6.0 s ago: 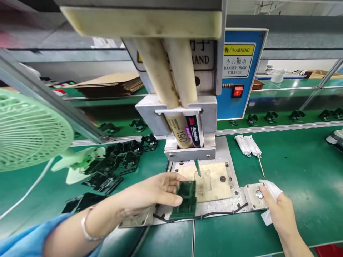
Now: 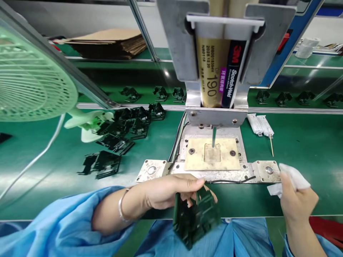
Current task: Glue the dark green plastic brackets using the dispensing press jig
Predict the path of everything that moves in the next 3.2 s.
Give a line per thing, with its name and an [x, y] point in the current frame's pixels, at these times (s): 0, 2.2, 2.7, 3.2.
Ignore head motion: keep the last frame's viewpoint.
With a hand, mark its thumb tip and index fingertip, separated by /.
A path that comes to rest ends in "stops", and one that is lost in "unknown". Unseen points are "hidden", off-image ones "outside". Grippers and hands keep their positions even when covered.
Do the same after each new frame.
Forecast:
white wiping cloth: [289, 180] hidden hidden [281, 180]

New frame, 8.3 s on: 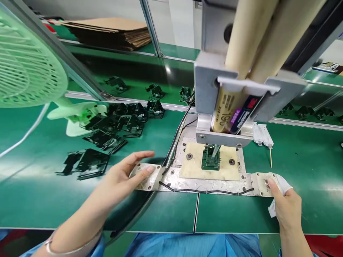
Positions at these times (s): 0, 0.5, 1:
dark green plastic bracket: [211, 158] [211, 157] [196, 197]

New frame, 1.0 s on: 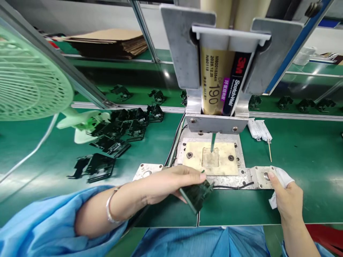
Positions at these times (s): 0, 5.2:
white wiping cloth: [280, 183] [273, 173]
right hand: [268, 173]/[271, 177] [261, 164]/[261, 166]

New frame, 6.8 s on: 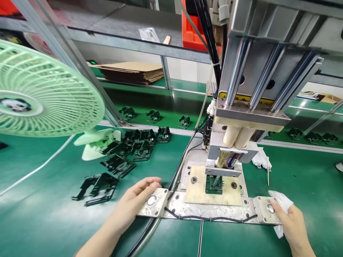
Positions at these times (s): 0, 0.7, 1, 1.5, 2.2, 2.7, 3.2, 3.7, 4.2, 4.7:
dark green plastic bracket: [214, 184] [214, 184] [214, 184] [214, 184] [214, 184] [216, 180] [206, 244] outside outside outside
white wiping cloth: [281, 207] [283, 207] [283, 207] [283, 208] [281, 208] [282, 207] [290, 210] outside outside outside
left hand: [159, 182]/[160, 180] [163, 183]/[161, 180] [162, 184]/[160, 181] [163, 184]/[160, 180] [161, 185]/[157, 181] [217, 192]/[213, 169] [218, 202]/[198, 224] outside outside outside/[210, 234]
right hand: [270, 199]/[270, 198] [268, 202]/[271, 195] [269, 202]/[271, 195] [269, 202]/[270, 196] [267, 201]/[269, 195] [269, 202]/[270, 197] [277, 207]/[276, 200] outside unknown

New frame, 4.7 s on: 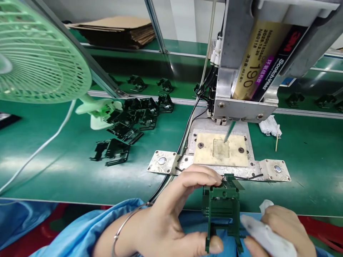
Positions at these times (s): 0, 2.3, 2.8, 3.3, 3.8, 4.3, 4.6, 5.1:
white wiping cloth: [268, 236] [288, 174] [289, 174] [291, 174] [292, 173] [291, 175] [282, 171] [283, 172]
right hand: [249, 227]/[256, 233] [277, 170]/[275, 171] unknown

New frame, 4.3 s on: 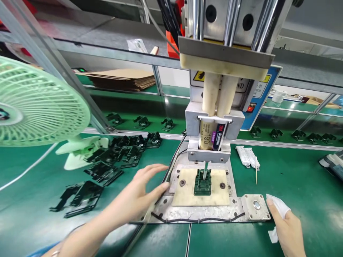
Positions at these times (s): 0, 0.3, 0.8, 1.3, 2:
white wiping cloth: [277, 212] [268, 208] stops
left hand: [170, 185]/[169, 170] [144, 194]/[149, 190] stops
right hand: [265, 200]/[270, 216] [255, 198]/[258, 202] [257, 199]/[262, 209] [257, 199]/[261, 207] [257, 199]/[261, 207]

